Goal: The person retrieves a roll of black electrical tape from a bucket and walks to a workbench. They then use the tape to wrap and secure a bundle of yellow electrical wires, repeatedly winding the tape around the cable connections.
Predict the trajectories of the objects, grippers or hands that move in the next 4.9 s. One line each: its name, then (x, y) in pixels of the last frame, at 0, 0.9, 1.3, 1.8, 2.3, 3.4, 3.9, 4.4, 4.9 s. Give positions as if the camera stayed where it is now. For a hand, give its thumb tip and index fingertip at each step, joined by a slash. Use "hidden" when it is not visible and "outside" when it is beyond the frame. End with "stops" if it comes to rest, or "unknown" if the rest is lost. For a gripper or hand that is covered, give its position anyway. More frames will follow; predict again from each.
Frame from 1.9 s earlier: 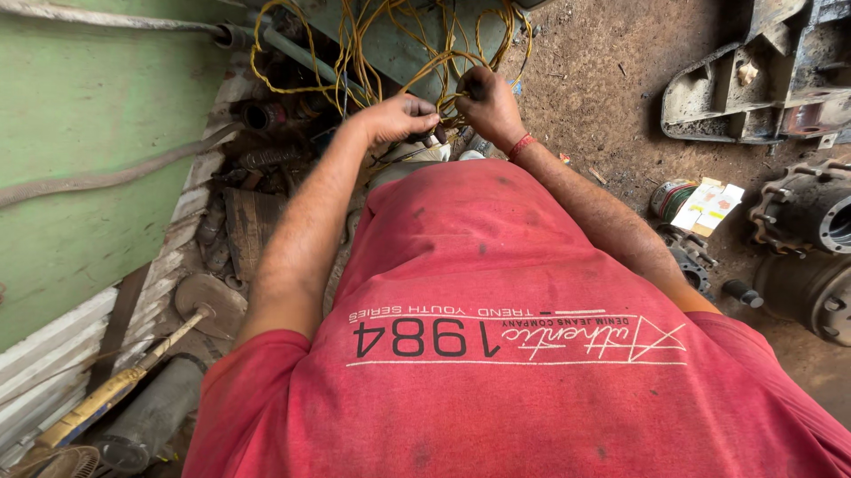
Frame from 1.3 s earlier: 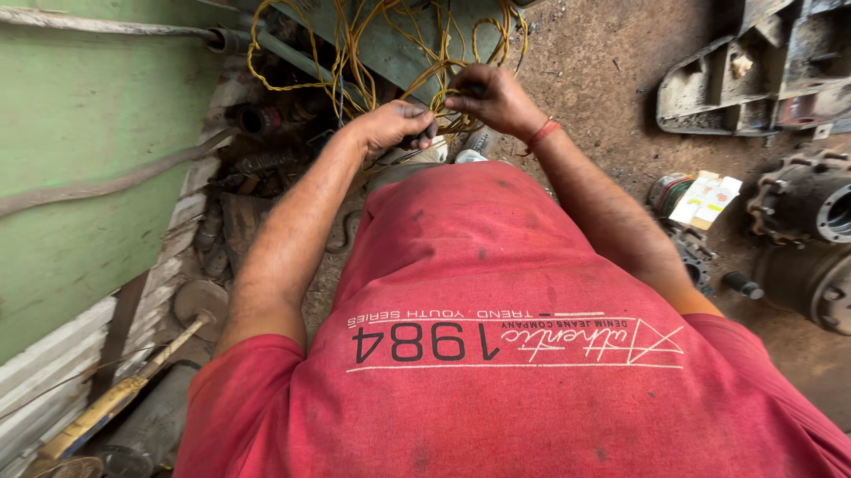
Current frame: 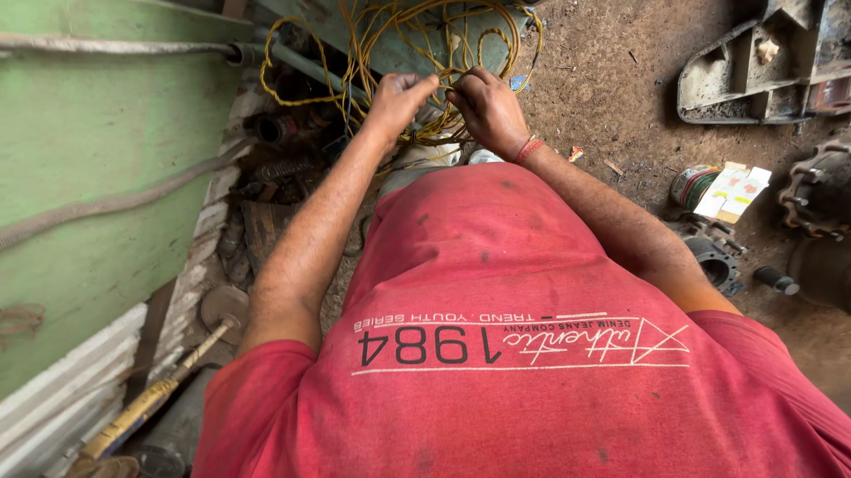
roll of black electrical tape: hidden (451, 70) (488, 76) (479, 136) (463, 142) hidden (437, 105) (446, 106) (464, 99)
left hand: (436, 81)/(431, 99) (422, 103)/(423, 98) (427, 87)/(428, 91) (449, 108)/(452, 108) (457, 119)/(462, 118) (435, 119)/(441, 114) (444, 119)/(434, 87) (441, 122)/(458, 74) (447, 108)/(444, 101)
right hand: (448, 95)/(458, 90) (437, 87)/(444, 80) (485, 104)/(482, 61) (465, 153)/(472, 110) (467, 151)/(473, 139) (448, 129)/(448, 119) (461, 105)/(460, 109) (451, 106)/(451, 103) (464, 106)/(461, 107)

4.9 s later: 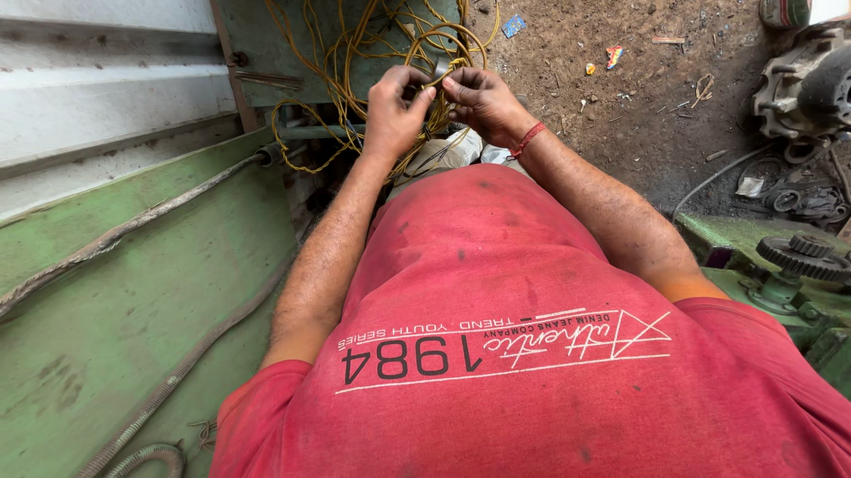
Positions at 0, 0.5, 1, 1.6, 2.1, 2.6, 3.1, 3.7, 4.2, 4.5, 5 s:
roll of black electrical tape: (440, 72) (434, 76) (438, 90) (446, 98) (451, 92) (444, 105) (473, 86) (460, 107) (439, 118) (438, 122) (407, 99)
bundle of yellow wires: (379, 66) (380, 64) (379, 61) (378, 63) (385, 73) (377, 86) (384, 89) (382, 91) (380, 89) (387, 87) (387, 77)
left hand: (430, 90)/(424, 86) (422, 73)/(418, 82) (429, 85)/(424, 78) (435, 82)/(434, 94) (439, 77)/(433, 82) (406, 75)/(405, 82) (429, 93)/(433, 91) (436, 99)/(437, 96) (426, 102)/(430, 92) (429, 105)/(430, 95) (422, 102)/(406, 104)
right hand: (443, 78)/(441, 81) (435, 75)/(432, 79) (440, 88)/(440, 96) (440, 101)/(451, 107) (444, 83)/(447, 100) (441, 121)/(451, 119) (473, 105)/(474, 97) (451, 125)/(456, 114) (449, 125)/(448, 111) (438, 112)/(438, 111) (422, 103)/(424, 82)

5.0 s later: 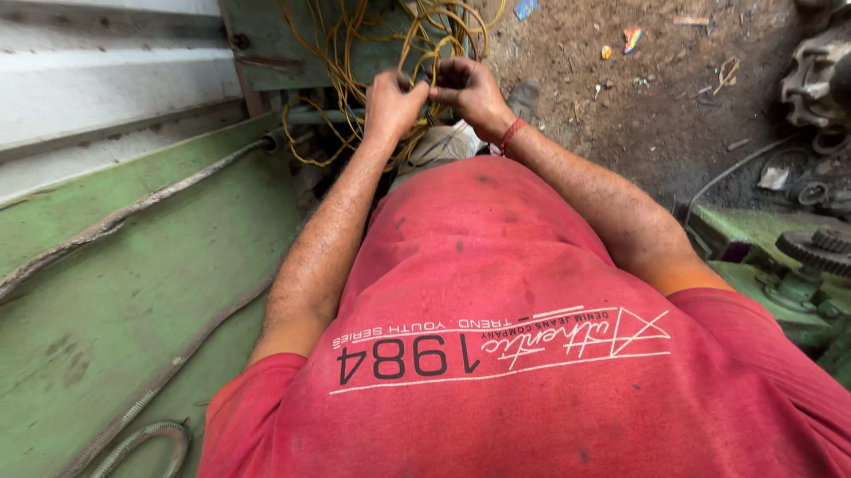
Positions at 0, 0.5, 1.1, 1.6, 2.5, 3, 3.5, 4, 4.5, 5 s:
roll of black electrical tape: (410, 82) (425, 77) (426, 96) (423, 86) (436, 79) (434, 84) (436, 66) (464, 77) (468, 96) (441, 105)
bundle of yellow wires: (388, 60) (387, 55) (386, 63) (386, 66) (385, 48) (390, 39) (391, 63) (387, 53) (390, 51) (396, 55)
left hand: (424, 86)/(408, 88) (425, 92)/(418, 79) (431, 108)/(428, 90) (430, 96)/(426, 76) (424, 100)/(413, 61) (422, 97)/(426, 74) (443, 78)/(439, 66) (440, 85)/(436, 67) (447, 92)/(447, 97) (444, 104)/(436, 92)
right hand: (423, 86)/(425, 64) (435, 68)/(438, 49) (430, 72)/(417, 53) (431, 79)/(428, 69) (428, 49)/(432, 50) (426, 48)/(436, 60) (463, 3)/(464, 14) (460, 83)/(460, 55) (460, 108)/(460, 90) (454, 97)/(451, 100)

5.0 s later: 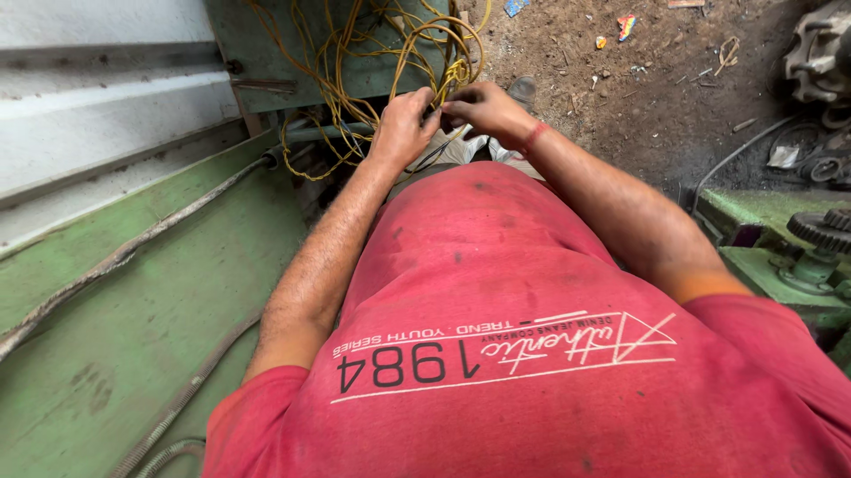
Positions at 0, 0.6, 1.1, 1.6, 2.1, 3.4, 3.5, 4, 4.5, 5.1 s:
roll of black electrical tape: (433, 114) (426, 90) (439, 87) (448, 93) (461, 86) (461, 116) (455, 110) (433, 109) (432, 97) (437, 96)
bundle of yellow wires: (386, 69) (379, 71) (380, 75) (374, 81) (383, 80) (385, 84) (391, 75) (386, 78) (375, 83) (375, 89)
left hand: (437, 113)/(428, 102) (413, 93)/(405, 89) (423, 97)/(419, 64) (430, 87)/(427, 69) (445, 87)/(443, 74) (439, 97)/(440, 110) (448, 104)/(447, 109) (432, 116)/(428, 128) (427, 108)/(421, 111) (420, 91)/(414, 83)
right hand: (446, 106)/(443, 109) (429, 83)/(428, 73) (428, 93)/(446, 100) (435, 90)/(450, 97) (450, 99)/(474, 100) (466, 137)/(469, 120) (466, 131)/(455, 108) (427, 94)/(431, 92) (433, 79)/(434, 81) (441, 90)/(441, 78)

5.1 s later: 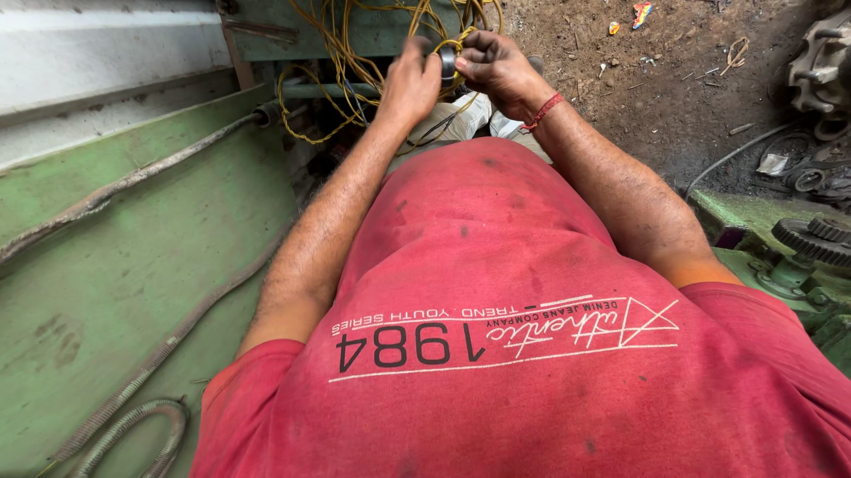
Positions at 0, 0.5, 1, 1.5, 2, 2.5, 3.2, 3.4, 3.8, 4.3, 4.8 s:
roll of black electrical tape: (448, 62) (455, 65) (455, 70) (469, 68) (462, 77) (471, 62) (482, 38) (490, 51) (499, 51) (465, 69) (438, 69)
left hand: (430, 55)/(424, 46) (443, 54)/(443, 38) (440, 62)/(441, 52) (452, 66)/(454, 54) (449, 62)/(451, 60) (456, 55)/(457, 51) (460, 74)/(472, 66) (463, 75)/(472, 74) (466, 77)/(472, 82) (461, 81)/(462, 96) (460, 102)/(447, 100)
right hand: (455, 55)/(456, 42) (463, 49)/(460, 52) (450, 70)/(460, 84) (459, 86)/(492, 80) (462, 92)/(488, 84) (463, 76)/(485, 65) (486, 46)/(490, 32) (492, 49)/(485, 34) (493, 45)/(491, 39) (445, 80)/(443, 53) (453, 81)/(452, 86)

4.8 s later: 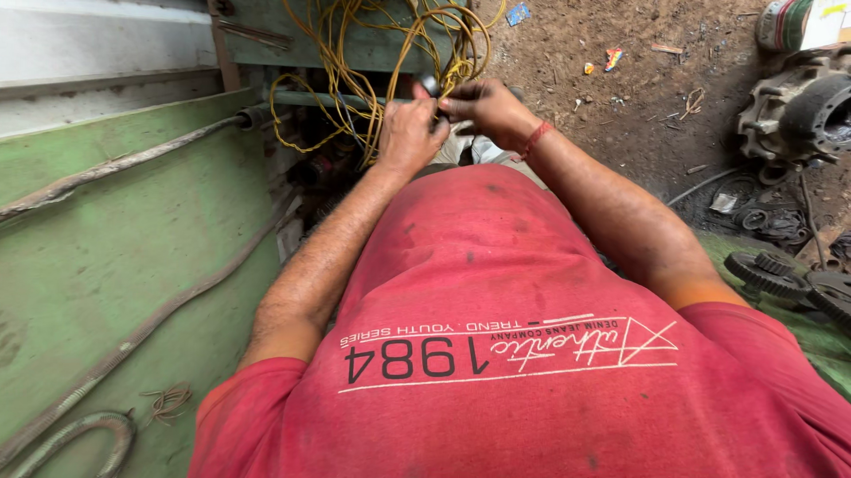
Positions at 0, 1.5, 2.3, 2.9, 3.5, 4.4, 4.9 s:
roll of black electrical tape: (429, 88) (445, 91) (448, 89) (456, 83) (454, 88) (447, 79) (464, 89)
bundle of yellow wires: (386, 60) (383, 67) (367, 83) (370, 76) (377, 79) stops
left hand: (448, 121)/(436, 118) (435, 87)/(436, 67) (431, 71)/(436, 66) (446, 60)/(449, 59) (443, 63)/(446, 67) (423, 68)/(432, 80) (441, 102)/(446, 85)
right hand: (443, 100)/(441, 106) (445, 87)/(443, 93) (453, 105)/(449, 100) (453, 102)/(456, 79) (460, 84)/(450, 75) (448, 72)/(444, 66) (464, 89)/(466, 64)

